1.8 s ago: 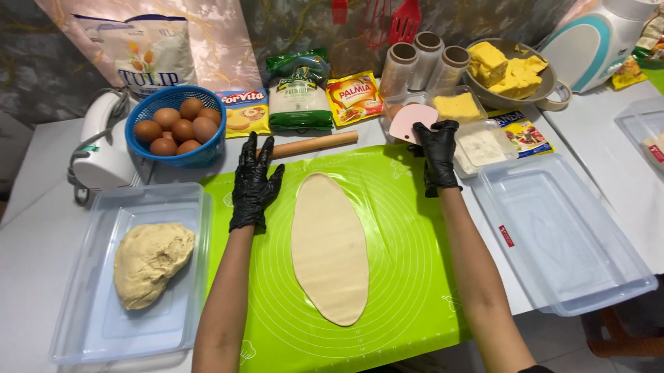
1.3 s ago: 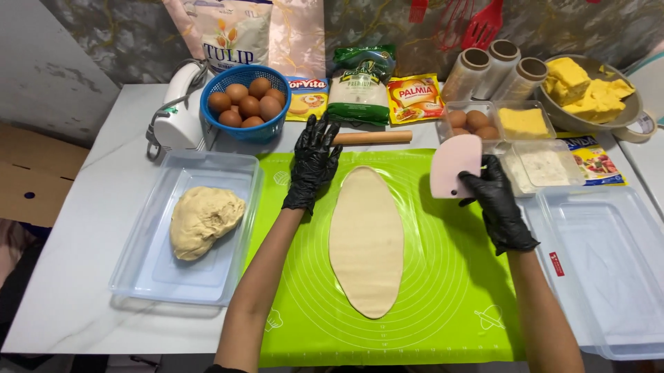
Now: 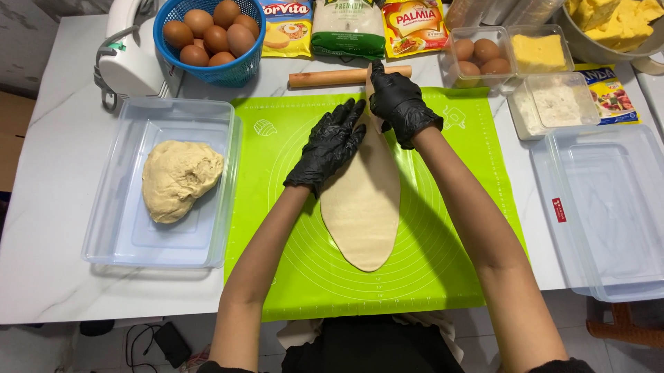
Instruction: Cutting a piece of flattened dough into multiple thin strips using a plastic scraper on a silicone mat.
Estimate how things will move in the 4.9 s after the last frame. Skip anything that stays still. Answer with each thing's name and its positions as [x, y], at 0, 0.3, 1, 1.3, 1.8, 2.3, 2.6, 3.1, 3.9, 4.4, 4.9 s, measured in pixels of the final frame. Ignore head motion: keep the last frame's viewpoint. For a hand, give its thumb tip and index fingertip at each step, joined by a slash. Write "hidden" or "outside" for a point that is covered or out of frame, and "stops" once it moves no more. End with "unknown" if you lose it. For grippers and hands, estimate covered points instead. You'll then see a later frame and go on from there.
pink plastic dough scraper: [371, 93] [368, 88] [368, 92] [370, 96] [377, 118] [388, 147] [388, 166] [406, 223] [439, 147] stops
left hand: [363, 130]/[361, 102] [366, 133]/[364, 106] [367, 132]/[366, 105] [368, 132]/[366, 105] [369, 136]/[367, 109] [368, 135]/[368, 107] [368, 134]/[368, 107] [368, 134]/[368, 106] [376, 135]/[376, 122] [390, 112]/[388, 85] [382, 118]/[385, 107]
right hand: [367, 79]/[376, 53] [370, 104]/[371, 54] [367, 102]/[372, 58] [380, 123]/[376, 66] [369, 142]/[384, 114] [385, 168]/[397, 147] [385, 190]/[396, 170] [407, 256]/[411, 218] [438, 148]/[454, 123] stops

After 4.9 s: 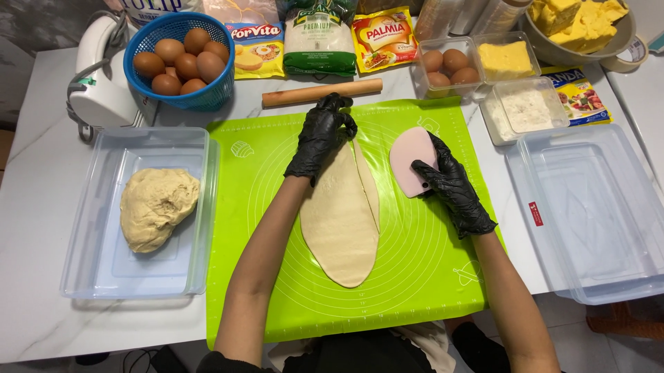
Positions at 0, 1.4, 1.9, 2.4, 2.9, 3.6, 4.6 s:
pink plastic dough scraper: [412, 161] [340, 112] [340, 109] [340, 110] [334, 103] hidden [347, 159]
left hand: [357, 134]/[358, 123] [336, 151]/[328, 123] [327, 147]/[324, 123] [333, 150]/[330, 124] stops
right hand: [411, 162]/[426, 135] [341, 111]/[335, 73] [342, 107]/[337, 66] [345, 106]/[336, 68] [338, 102]/[329, 66] [344, 127]/[330, 83] [365, 181]/[348, 131]

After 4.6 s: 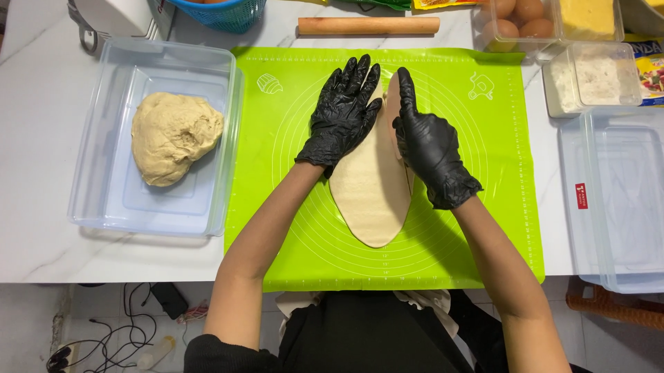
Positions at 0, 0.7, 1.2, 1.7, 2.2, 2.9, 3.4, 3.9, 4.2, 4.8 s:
pink plastic dough scraper: [393, 112] [412, 183] [477, 178] [401, 64] [382, 54] [373, 49] [378, 47] [380, 48] [377, 49] [382, 68]
left hand: [377, 100]/[376, 68] [377, 100]/[376, 67] [382, 90]/[378, 66] [365, 95]/[373, 62] [368, 95]/[373, 64] stops
right hand: [406, 140]/[404, 77] [416, 203]/[427, 161] [472, 191]/[510, 133] [392, 67]/[417, 32] [374, 49]/[392, 18] [376, 51]/[377, 3] [379, 65]/[392, 5] [368, 80]/[380, 65] [369, 79]/[381, 55] [380, 90]/[389, 46]

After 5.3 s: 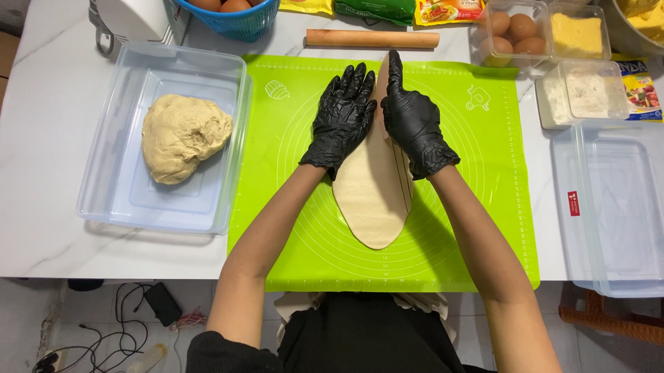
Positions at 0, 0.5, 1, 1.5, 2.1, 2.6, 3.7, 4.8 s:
pink plastic dough scraper: [383, 91] [386, 108] [389, 126] [392, 146] [395, 173] [401, 192] [400, 185] [456, 148]
left hand: [371, 101]/[370, 73] [373, 101]/[371, 73] [372, 102]/[372, 73] [371, 101]/[372, 73] [372, 101]/[372, 72] [371, 102]/[372, 73] [371, 100]/[373, 71] [360, 74]/[356, 53]
right hand: [388, 111]/[395, 55] [392, 126]/[399, 74] [397, 151]/[400, 94] [396, 164]/[405, 118] [399, 191]/[411, 150] [405, 211]/[414, 168] [406, 201]/[414, 159] [456, 158]/[476, 115]

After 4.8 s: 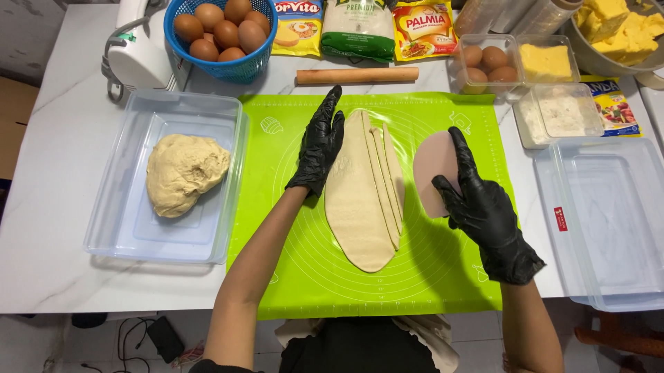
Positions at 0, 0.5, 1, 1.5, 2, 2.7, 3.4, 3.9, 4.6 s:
pink plastic dough scraper: [437, 173] [374, 109] [362, 104] [350, 94] hidden hidden hidden [357, 101] [356, 116]
left hand: [346, 108]/[342, 90] [350, 133]/[355, 106] [352, 132]/[354, 108] [349, 130]/[350, 103] [349, 133]/[353, 106] stops
right hand: [437, 182]/[453, 142] [370, 103]/[388, 86] [362, 101]/[369, 68] [357, 94]/[357, 75] [357, 97]/[356, 68] [356, 103]/[357, 59] [356, 103]/[364, 61] [362, 107]/[364, 62] [360, 124]/[361, 78]

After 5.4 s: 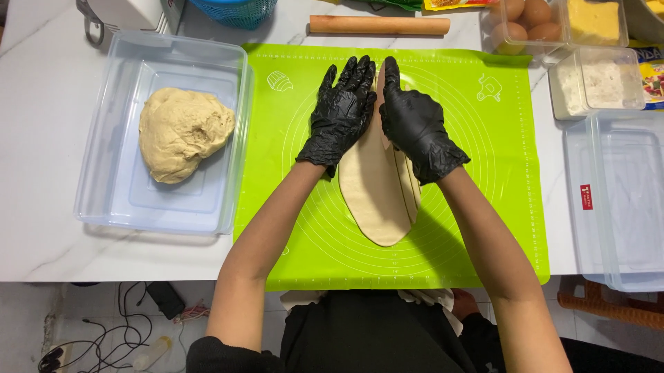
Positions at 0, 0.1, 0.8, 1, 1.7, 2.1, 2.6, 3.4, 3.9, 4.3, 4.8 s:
pink plastic dough scraper: [382, 102] [384, 112] [387, 128] [387, 113] [388, 122] [390, 132] [393, 159] [391, 163] [393, 176] [392, 174] [393, 182]
right hand: [383, 114]/[391, 61] [395, 131]/[390, 72] [400, 144]/[398, 90] [393, 128]/[399, 73] [384, 139]/[403, 96] [389, 145]/[406, 100] [407, 182]/[407, 128] [400, 176]/[404, 132] [399, 189]/[407, 146] [405, 194]/[405, 144] [404, 199]/[407, 152]

